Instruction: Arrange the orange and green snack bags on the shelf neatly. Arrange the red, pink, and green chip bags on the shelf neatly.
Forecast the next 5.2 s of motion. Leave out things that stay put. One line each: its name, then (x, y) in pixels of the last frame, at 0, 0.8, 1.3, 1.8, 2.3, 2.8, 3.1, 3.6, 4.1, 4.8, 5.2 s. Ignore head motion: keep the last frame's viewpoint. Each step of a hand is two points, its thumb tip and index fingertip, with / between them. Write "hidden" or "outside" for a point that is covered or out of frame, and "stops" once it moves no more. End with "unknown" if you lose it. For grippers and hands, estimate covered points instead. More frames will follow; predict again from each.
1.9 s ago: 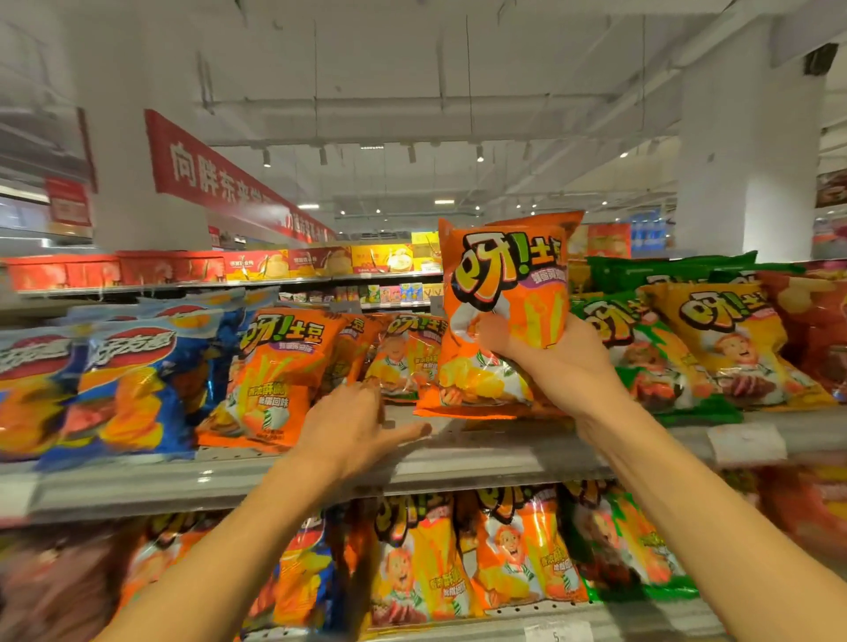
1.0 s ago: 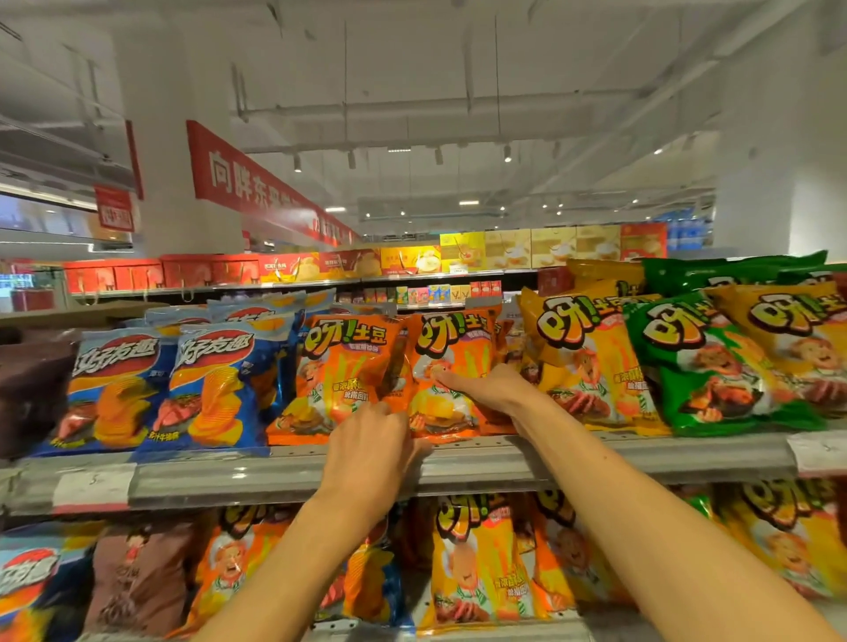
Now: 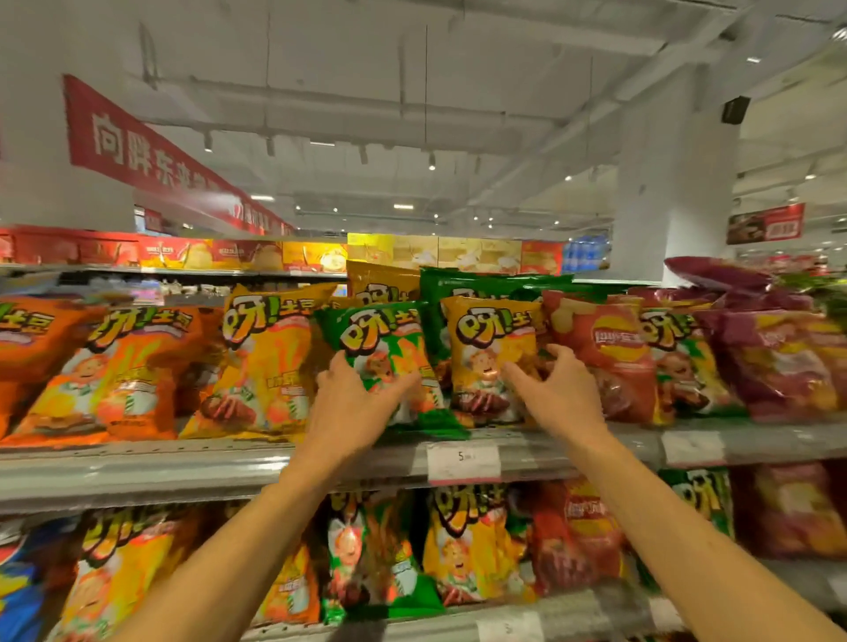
green potato stick bag: (388, 364) (392, 366) (421, 356) (505, 352) (503, 359) stops
yellow potato stick bag: (494, 360) (488, 352) (578, 334) (661, 365) (580, 330) (402, 341) (385, 360) stops
red Lay's chip bag: (609, 357) (609, 357) (609, 357) (609, 357) (609, 357) (609, 357) (609, 357) (609, 357) (609, 357) (619, 357) (629, 337)
green potato stick bag: (686, 364) (686, 364) (686, 364) (686, 364) (686, 364) (686, 364) (686, 364) (686, 364) (686, 364) (687, 363) (666, 356)
left hand: (417, 372)/(347, 350) (422, 376)/(398, 372) (451, 370)/(426, 358) (546, 369)/(503, 363) (490, 416)/(449, 391) (356, 423)/(351, 416) (370, 419)/(352, 417) (438, 392)/(430, 414) (656, 375)/(598, 346) (675, 380)/(601, 367) (677, 365)/(613, 344)
right hand: (497, 358)/(544, 348) (465, 373)/(504, 362) (554, 352)/(581, 344) (635, 389)/(656, 368) (551, 353)/(574, 333) (377, 363)/(420, 354) (359, 383)/(390, 378) (467, 360)/(485, 353) (740, 368)/(747, 364) (664, 379)/(700, 381) (660, 375)/(658, 372)

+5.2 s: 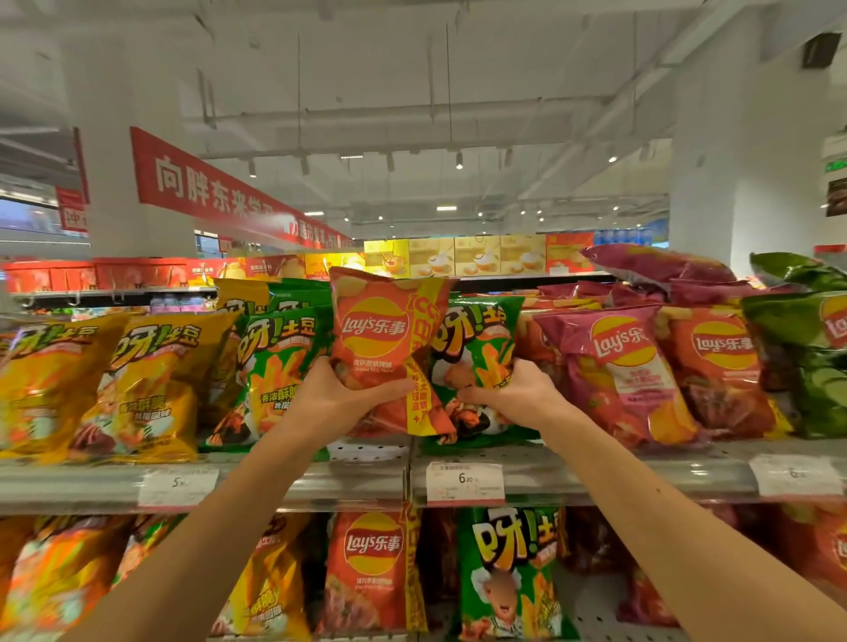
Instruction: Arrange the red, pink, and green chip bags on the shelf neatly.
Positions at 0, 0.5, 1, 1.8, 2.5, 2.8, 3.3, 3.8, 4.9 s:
red Lay's chip bag: (384, 352) (410, 347) (494, 366) stops
green potato stick bag: (476, 371) (570, 334) (660, 364) (432, 344) (384, 373) stops
pink Lay's chip bag: (625, 377) (625, 377) (625, 377) (625, 377) (625, 377) (625, 377) (625, 377) (661, 376) (702, 363)
red Lay's chip bag: (724, 372) (724, 372) (724, 372) (724, 372) (724, 372) (724, 372) (724, 372) (720, 368) outside
left hand: (410, 386)/(373, 360) (447, 373)/(397, 346) (536, 394)/(450, 365) (373, 450)/(325, 461) (383, 447)/(341, 448) (467, 419)/(448, 426) (685, 389)/(565, 370) (697, 393)/(618, 381) (753, 381)/(667, 364)
right hand: (457, 393)/(478, 388) (548, 361)/(580, 348) (634, 397)/(665, 370) (403, 372)/(451, 353) (351, 393)/(406, 387) (464, 374)/(483, 372) (763, 388)/(783, 373) (703, 397)/(691, 379) outside

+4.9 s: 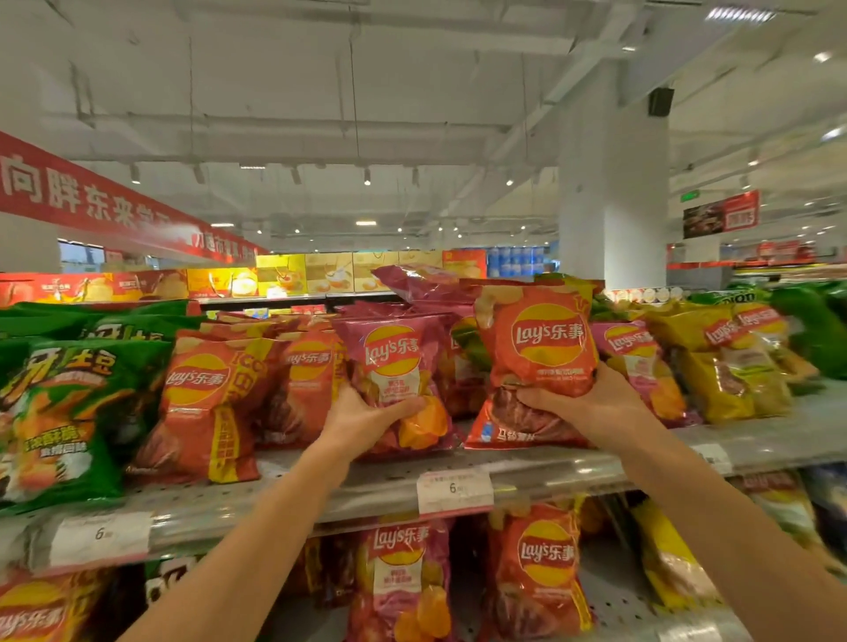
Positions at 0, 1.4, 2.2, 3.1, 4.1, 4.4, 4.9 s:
pink Lay's chip bag: (397, 384) (421, 389) stops
red Lay's chip bag: (540, 364) (315, 396) (297, 409) stops
green cucumber Lay's bag: (537, 374) (537, 374) (537, 374) (538, 379) (562, 365) (620, 363) (628, 371)
pink Lay's chip bag: (642, 371) (642, 371) (642, 371) (624, 375) (701, 344) (760, 354) (714, 361)
left hand: (427, 401)/(389, 385) (280, 479)/(247, 460) (446, 436)/(425, 436) (586, 393)/(546, 391) (598, 384)/(575, 376) (660, 381)/(625, 371) (679, 406)/(591, 386)
right hand: (513, 394)/(550, 357) (279, 424)/(351, 403) (449, 392)/(466, 391) (621, 394)/(635, 391) (712, 364)/(716, 345) (772, 375)/(769, 354) (734, 384)/(743, 354)

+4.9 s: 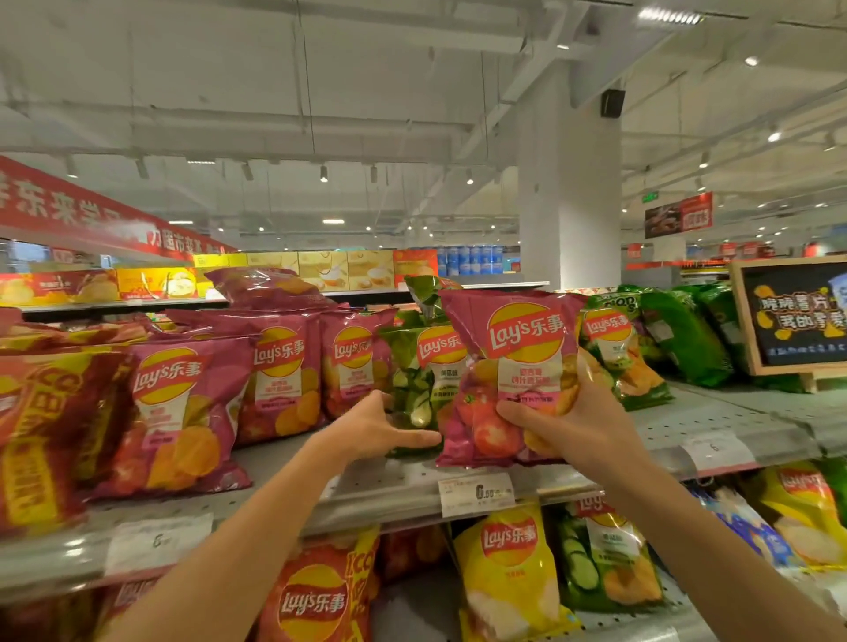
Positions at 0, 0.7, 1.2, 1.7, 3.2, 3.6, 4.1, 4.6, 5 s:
pink Lay's chip bag: (513, 377) (327, 401) (310, 402) (261, 413) (261, 413) (261, 413) (261, 413) (261, 413) hidden
yellow Lay's chip bag: (555, 376) (555, 376) (555, 376) (555, 376) (611, 359) (612, 361) (644, 361) stops
green cucumber Lay's bag: (619, 355) (619, 355) (619, 355) (619, 355) (752, 339) (724, 346) (581, 365) (557, 375) (603, 375)
left hand: (447, 433)/(402, 405) (279, 490)/(249, 487) (319, 473)/(275, 477) (588, 392)/(536, 355) (637, 377)/(563, 365) (624, 390)/(558, 374) (586, 445)/(561, 445) (582, 439)/(557, 442) (704, 418)/(682, 419)
right hand: (493, 409)/(514, 372) (289, 430)/(323, 418) (297, 424)/(352, 415) (623, 368)/(626, 371) (748, 368)/(727, 351) (713, 374)/(696, 356) (563, 392)/(566, 375) (536, 407)/(550, 396) (676, 399)/(671, 397)

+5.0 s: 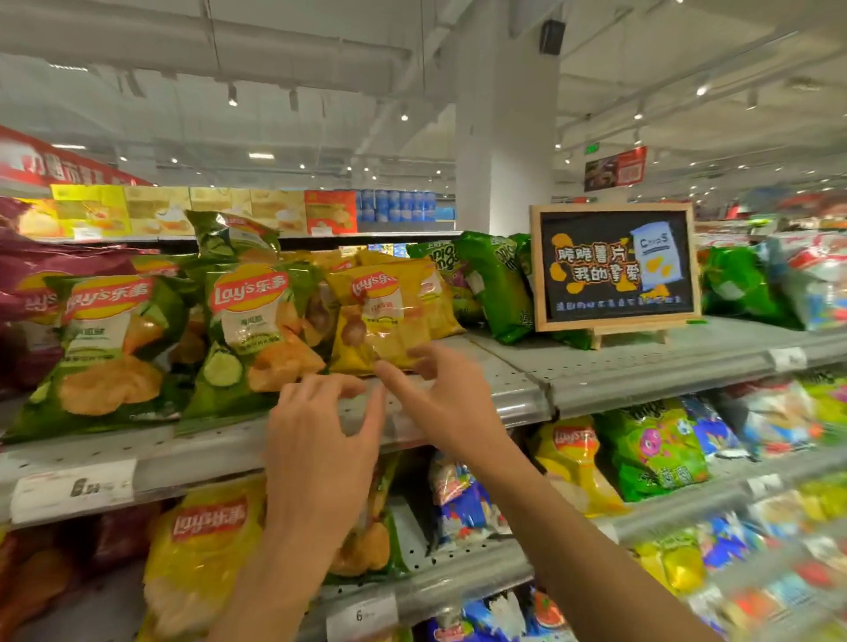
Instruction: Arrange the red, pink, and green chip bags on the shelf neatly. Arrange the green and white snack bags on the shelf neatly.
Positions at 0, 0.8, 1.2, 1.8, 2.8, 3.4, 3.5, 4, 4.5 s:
white shrimp flakes bag: (814, 278) (814, 278) (814, 278) (814, 278) (832, 281) outside outside outside outside
green onion rings bag: hidden outside outside outside outside outside outside outside (821, 280)
left hand: (383, 389)/(370, 388) outside outside outside outside/(820, 309) outside outside outside (844, 330)/(836, 331)
right hand: (372, 365)/(398, 360) outside outside outside outside outside outside outside outside/(824, 288)

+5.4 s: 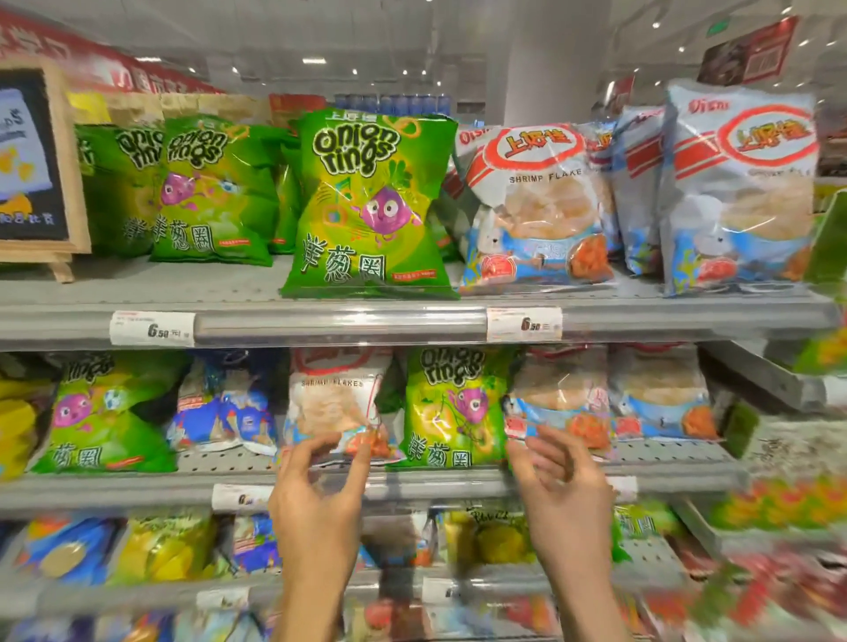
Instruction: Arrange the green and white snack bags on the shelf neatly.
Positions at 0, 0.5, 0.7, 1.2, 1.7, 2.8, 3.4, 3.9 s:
white shrimp flakes bag: (339, 404) (339, 404) (339, 404) (339, 406) (353, 401) (416, 402) stops
green onion rings bag: (457, 406) (457, 406) (457, 406) (454, 413) (512, 409) (494, 436) (338, 404) (328, 412)
left hand: (365, 449)/(344, 441) (337, 466)/(303, 450) (343, 424)/(290, 395) (346, 420)/(319, 407) (369, 414)/(332, 399) (392, 458)/(357, 429) (246, 477)/(230, 479) (244, 478)/(227, 480)
right hand: (504, 448)/(526, 435) (472, 466)/(511, 438) (446, 435)/(493, 405) (433, 422)/(470, 406) (488, 415)/(529, 400) (471, 473)/(506, 445) (314, 413)/(366, 385) (305, 426)/(350, 408)

